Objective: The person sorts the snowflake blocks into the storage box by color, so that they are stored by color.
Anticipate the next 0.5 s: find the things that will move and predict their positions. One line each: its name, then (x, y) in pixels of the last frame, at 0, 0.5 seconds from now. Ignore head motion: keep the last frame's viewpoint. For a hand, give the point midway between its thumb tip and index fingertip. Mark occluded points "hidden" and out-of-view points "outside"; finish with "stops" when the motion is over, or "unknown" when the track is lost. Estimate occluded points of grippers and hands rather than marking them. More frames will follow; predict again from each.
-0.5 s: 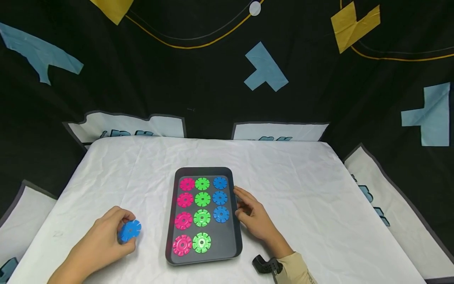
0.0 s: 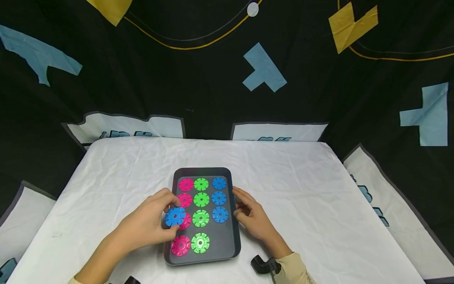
blue snowflake block: (175, 217) (219, 223)
left hand: (175, 217) (216, 224)

